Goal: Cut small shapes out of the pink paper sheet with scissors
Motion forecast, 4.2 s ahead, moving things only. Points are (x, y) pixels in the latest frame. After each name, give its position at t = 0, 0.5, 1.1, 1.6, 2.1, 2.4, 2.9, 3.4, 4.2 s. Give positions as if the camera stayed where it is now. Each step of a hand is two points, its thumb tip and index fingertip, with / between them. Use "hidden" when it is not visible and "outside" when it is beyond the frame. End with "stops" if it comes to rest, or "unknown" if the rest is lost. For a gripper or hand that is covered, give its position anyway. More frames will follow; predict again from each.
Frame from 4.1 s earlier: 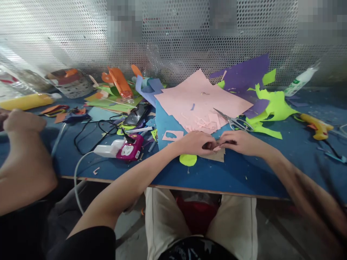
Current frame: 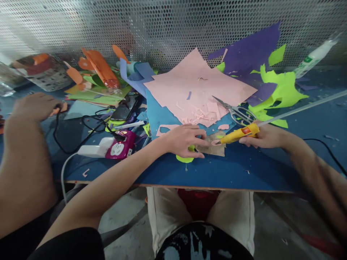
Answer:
yellow hot glue gun: (241, 133) (246, 130) (247, 101) (238, 101) (241, 103) stops
small pink paper cutout: (215, 142) (215, 142) (215, 142) (215, 142) (215, 142) (215, 142) (215, 142) (215, 142) (218, 134)
small pink paper cutout: (223, 127) (223, 127) (223, 127) (223, 127) (223, 128) (223, 128) (223, 129) (219, 140) hidden
left hand: (203, 157)/(211, 147) (203, 157)/(210, 148) (203, 153)/(209, 146) (200, 138)/(203, 138) (200, 138)/(202, 140) (200, 139)/(203, 140) (200, 140)/(203, 140) (199, 141)/(203, 140) (202, 142)/(205, 141)
right hand: (237, 141)/(248, 146) (243, 136)/(253, 142) (247, 111)/(246, 102) (247, 100)/(241, 100) (221, 129)/(226, 127) (221, 130)/(226, 129) (221, 130)/(227, 131) (218, 139)/(216, 141) (236, 112)/(233, 113)

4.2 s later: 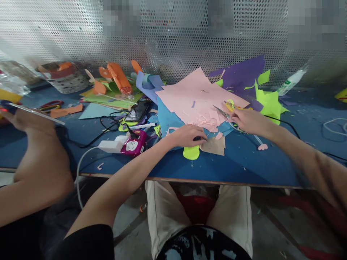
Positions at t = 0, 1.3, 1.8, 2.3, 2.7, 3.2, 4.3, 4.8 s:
small pink paper cutout: (219, 136) (223, 143) (222, 144) (222, 144) (222, 145) (222, 144) (213, 108) (210, 114)
small pink paper cutout: hidden (228, 140) (225, 145) (224, 145) (224, 146) hidden (216, 106) (214, 114)
left hand: (206, 141)/(207, 142) (213, 143)/(217, 145) (214, 144)/(215, 146) (213, 144)/(213, 146) (213, 145)/(212, 147) (215, 147)/(218, 146) (215, 109)/(212, 111) (210, 113)/(209, 115)
right hand: (233, 118)/(231, 119) (229, 138)/(229, 141) (223, 142)/(228, 141) (223, 143)/(230, 143) (221, 144)/(231, 143) (221, 146)/(225, 145) (215, 109)/(213, 109) (212, 113)/(211, 114)

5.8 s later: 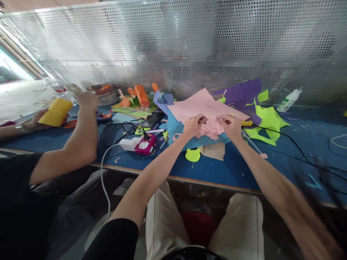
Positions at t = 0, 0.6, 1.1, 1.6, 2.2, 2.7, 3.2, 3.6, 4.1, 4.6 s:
left hand: (207, 120)/(207, 121) (209, 121)/(208, 119) (210, 121)/(210, 121) (213, 120)/(214, 119) (212, 122)/(212, 123) (211, 120)/(212, 121) (211, 121)/(213, 122) (211, 120)/(211, 121) (207, 119)/(207, 121) (206, 118)/(203, 123)
right hand: (219, 118)/(216, 119) (214, 122)/(213, 122) (213, 123)/(213, 124) (211, 123)/(211, 127) (213, 122)/(213, 121) (211, 122)/(214, 122) (212, 123)/(213, 123) (213, 121)/(213, 124) (243, 114)/(241, 119) unknown

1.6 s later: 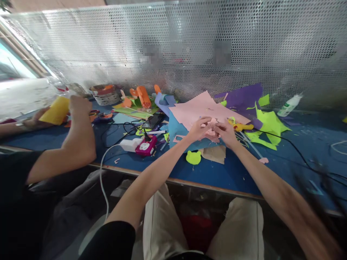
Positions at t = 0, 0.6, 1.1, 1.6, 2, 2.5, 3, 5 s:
small pink paper cutout: (213, 122) (212, 123) (212, 122) (212, 124) (213, 123) (206, 121) (206, 121) (203, 119)
small pink paper cutout: (215, 123) (215, 124) (215, 124) (215, 124) (216, 124) hidden hidden (248, 165)
left hand: (214, 123)/(216, 122) (213, 125)/(213, 126) (213, 122)/(213, 123) (213, 124)/(214, 125) (212, 122)/(213, 124) (209, 122)/(208, 123) (208, 121)/(204, 125) (206, 119)/(204, 123)
right hand: (212, 126)/(212, 130) (215, 125)/(214, 124) (213, 125)/(215, 125) (213, 125)/(214, 126) (214, 124)/(215, 126) (244, 118)/(242, 123) unknown

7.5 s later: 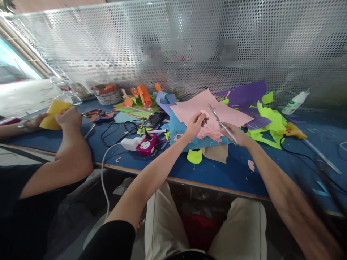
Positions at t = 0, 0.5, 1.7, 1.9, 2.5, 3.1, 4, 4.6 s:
metal scissors: (220, 123) (218, 126) (233, 116) (234, 116) (227, 121) (235, 116) (223, 121) (215, 124)
left hand: (207, 112)/(207, 120) (210, 117)/(209, 125) (209, 125)/(204, 128) (210, 125)/(205, 129) (215, 126)/(210, 128) (212, 127)/(211, 128) (205, 111)/(206, 118) (201, 110)/(202, 116)
right hand: (217, 130)/(223, 133) (220, 132)/(223, 138) (221, 121)/(220, 115) (217, 123)/(216, 116) (216, 124)/(216, 120) (226, 124)/(235, 129) unknown

